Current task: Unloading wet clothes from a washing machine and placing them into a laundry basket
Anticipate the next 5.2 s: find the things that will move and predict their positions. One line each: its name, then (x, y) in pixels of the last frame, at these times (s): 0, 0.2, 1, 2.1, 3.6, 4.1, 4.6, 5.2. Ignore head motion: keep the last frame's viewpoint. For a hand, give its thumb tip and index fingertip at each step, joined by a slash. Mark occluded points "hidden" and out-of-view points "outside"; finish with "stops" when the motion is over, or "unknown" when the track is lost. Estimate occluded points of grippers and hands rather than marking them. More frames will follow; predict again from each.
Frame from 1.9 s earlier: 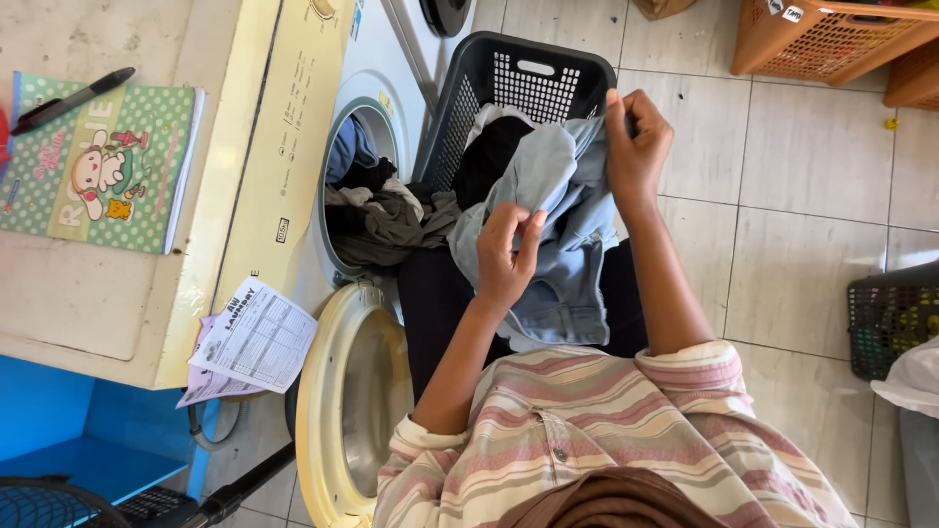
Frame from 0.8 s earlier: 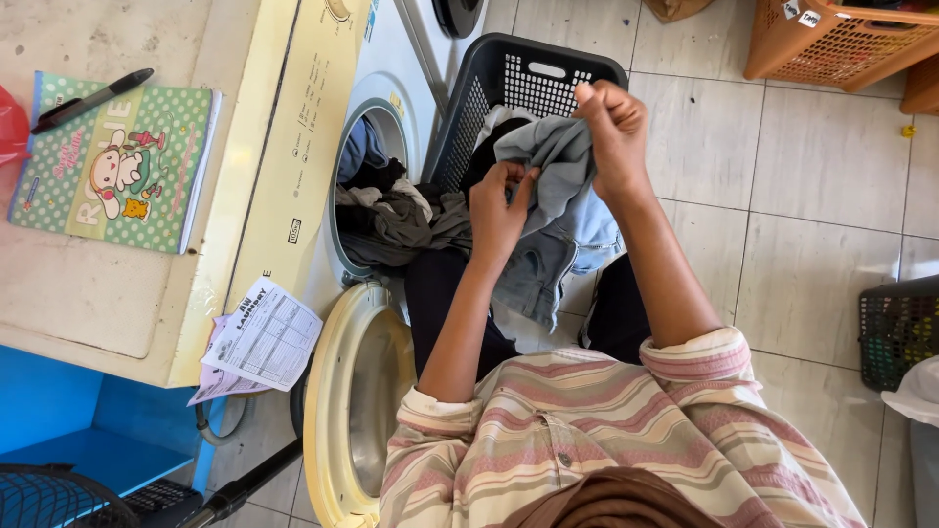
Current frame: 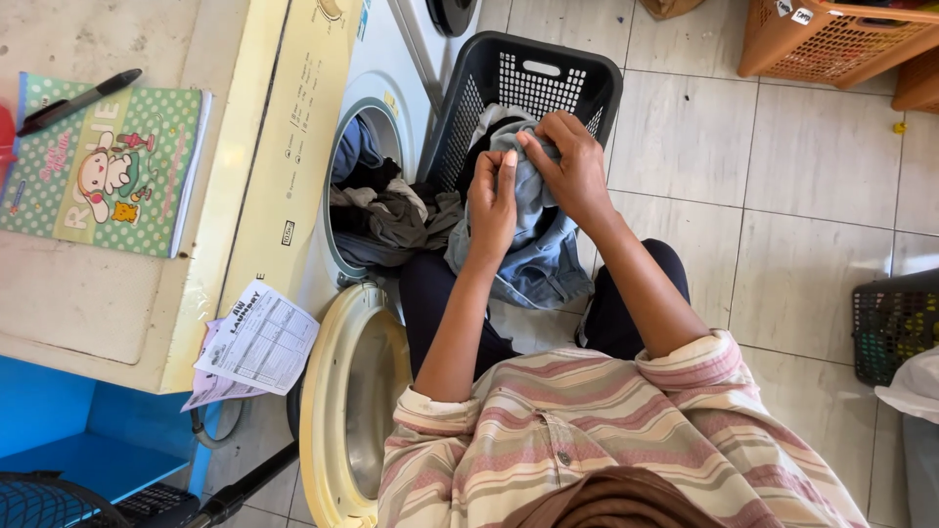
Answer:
light blue jeans: (531, 213) (540, 217) (543, 181) (541, 211) (552, 193) (541, 192) (529, 198) (533, 187)
left hand: (506, 157)/(517, 170) (553, 176)/(518, 172) (525, 174)/(503, 157) (503, 169)/(509, 180) (521, 200)/(507, 203) (514, 153)/(520, 172) (481, 132)/(498, 180) (544, 170)/(513, 154)
right hand: (519, 135)/(538, 143) (537, 120)/(551, 133) (558, 69)/(575, 114) (530, 163)/(530, 142) (582, 67)/(596, 95) (554, 72)/(565, 87) (540, 139)/(542, 142) (574, 123)/(564, 157)

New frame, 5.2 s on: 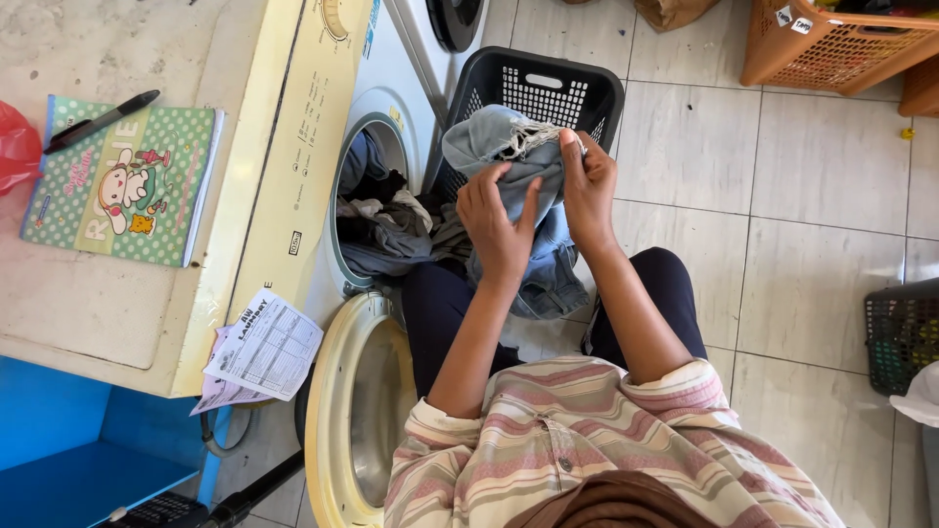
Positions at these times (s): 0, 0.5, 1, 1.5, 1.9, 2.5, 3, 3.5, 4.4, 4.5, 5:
light blue jeans: (531, 194) (539, 200) (539, 218) (539, 215) (536, 224) (555, 202) (545, 212) (543, 216) (544, 204) (547, 205) (558, 206)
left hand: (541, 177)/(510, 163) (552, 232)/(537, 229) (532, 202)/(517, 201) (502, 167)/(513, 179) (504, 163)/(518, 164) (561, 207)/(546, 209) (546, 199)/(525, 200) (516, 180)/(519, 192) (567, 201)/(535, 183) (572, 201)/(548, 198) (555, 226)/(541, 212)
right hand: (569, 131)/(560, 164) (599, 111)/(590, 142) (568, 138)/(562, 165) (594, 127)/(603, 112) (548, 182)/(549, 175) (586, 144)/(591, 149) (568, 161)/(575, 161) (588, 156)/(586, 157) (560, 167)/(562, 166) (568, 162)/(572, 163) (602, 146)/(596, 145)

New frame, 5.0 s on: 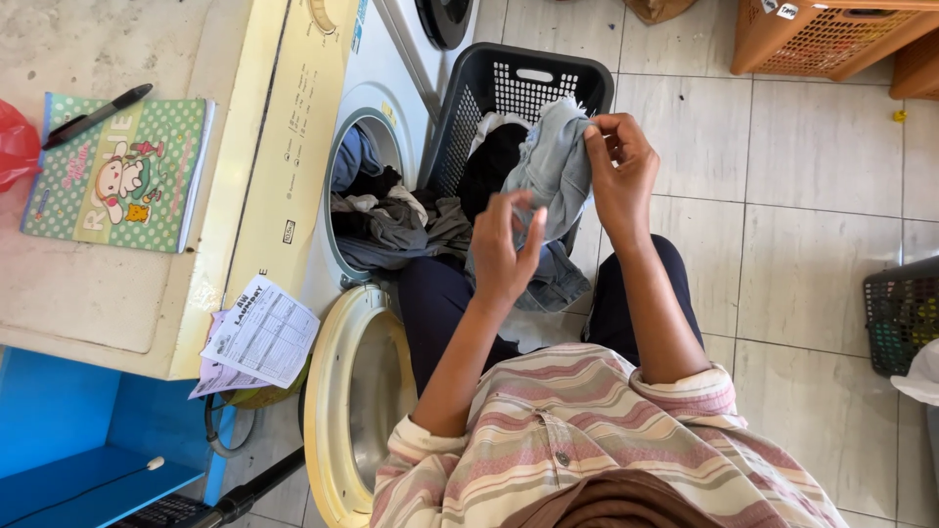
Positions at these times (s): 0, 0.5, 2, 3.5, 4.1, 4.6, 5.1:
light blue jeans: (549, 191) (545, 204) (553, 182) (546, 214) (556, 195) (570, 196) (565, 205)
left hand: (545, 209)/(532, 197) (507, 162)/(515, 162) (576, 199)/(562, 187) (514, 155)/(523, 160) (583, 209)/(563, 200) (541, 216)/(533, 219) (528, 172)/(540, 178)
right hand: (591, 129)/(584, 129) (586, 152)/(578, 155) (592, 135)/(594, 133) (569, 196)/(555, 178) (581, 170)/(586, 168) (651, 130)/(647, 140) (600, 144)/(596, 155)

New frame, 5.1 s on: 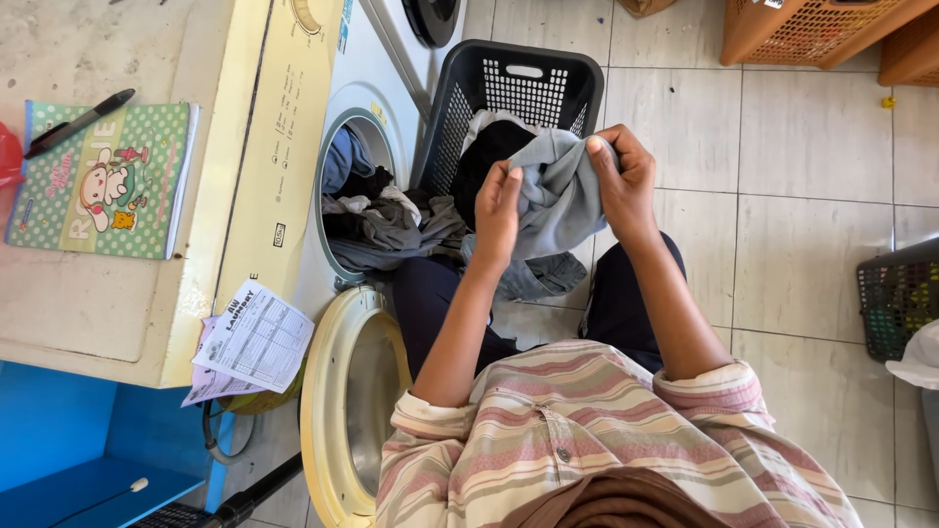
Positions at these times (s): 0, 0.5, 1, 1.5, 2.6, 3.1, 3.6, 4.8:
light blue jeans: (555, 202) (545, 207) (545, 207) (558, 178) (546, 193) (545, 187) (553, 197) (554, 186)
left hand: (516, 171)/(528, 176) (518, 161)/(524, 159) (503, 162)/(491, 156) (535, 211)/(533, 189) (517, 157)/(528, 184) (482, 171)/(469, 148) (534, 171)/(534, 163) (556, 195)/(537, 189)
right hand: (587, 140)/(584, 152) (555, 173)/(551, 167) (569, 180)/(574, 178) (643, 105)/(644, 108) (549, 173)/(558, 162) (611, 139)/(599, 150) (596, 149)/(585, 156) (606, 144)/(591, 150)

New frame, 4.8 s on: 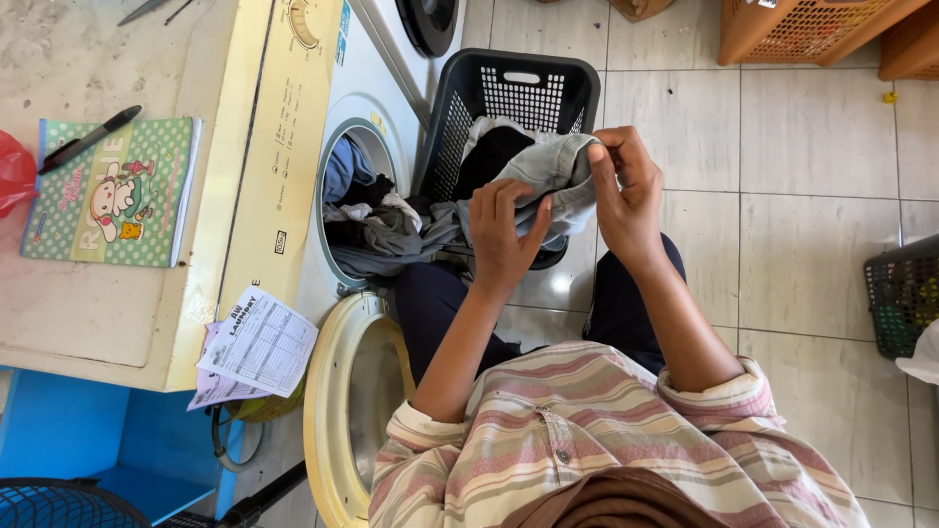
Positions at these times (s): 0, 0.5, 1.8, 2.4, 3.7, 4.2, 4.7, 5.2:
light blue jeans: (549, 188) (555, 190) (513, 183) (515, 183) (522, 149) (525, 149) (549, 166) (541, 166)
left hand: (552, 197)/(532, 192) (521, 176)/(521, 183) (445, 133)/(434, 138) (482, 139)/(481, 115) (475, 75)/(477, 95) (458, 50)/(462, 69) (547, 172)/(522, 144) (510, 141)/(516, 159)
right hand: (598, 146)/(584, 152) (617, 141)/(605, 146) (614, 206)/(603, 203) (531, 201)/(551, 92) (531, 197)/(557, 155) (549, 147)/(547, 160) (549, 98)/(553, 116) (578, 155)/(619, 123)

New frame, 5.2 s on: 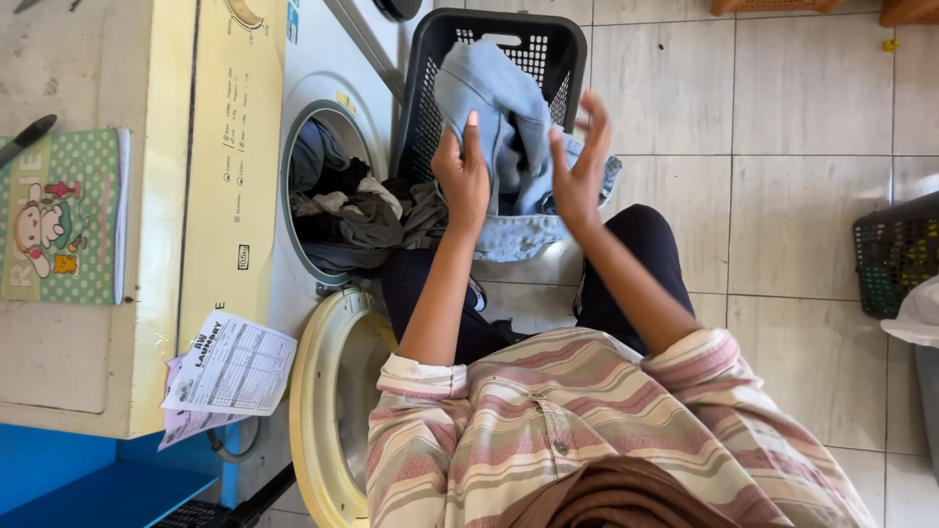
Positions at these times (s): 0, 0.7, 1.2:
left hand: (475, 122)/(484, 140) (455, 136)/(429, 131) (487, 161)/(479, 143)
right hand: (551, 130)/(593, 93) (546, 128)/(535, 109) (529, 145)/(508, 117)

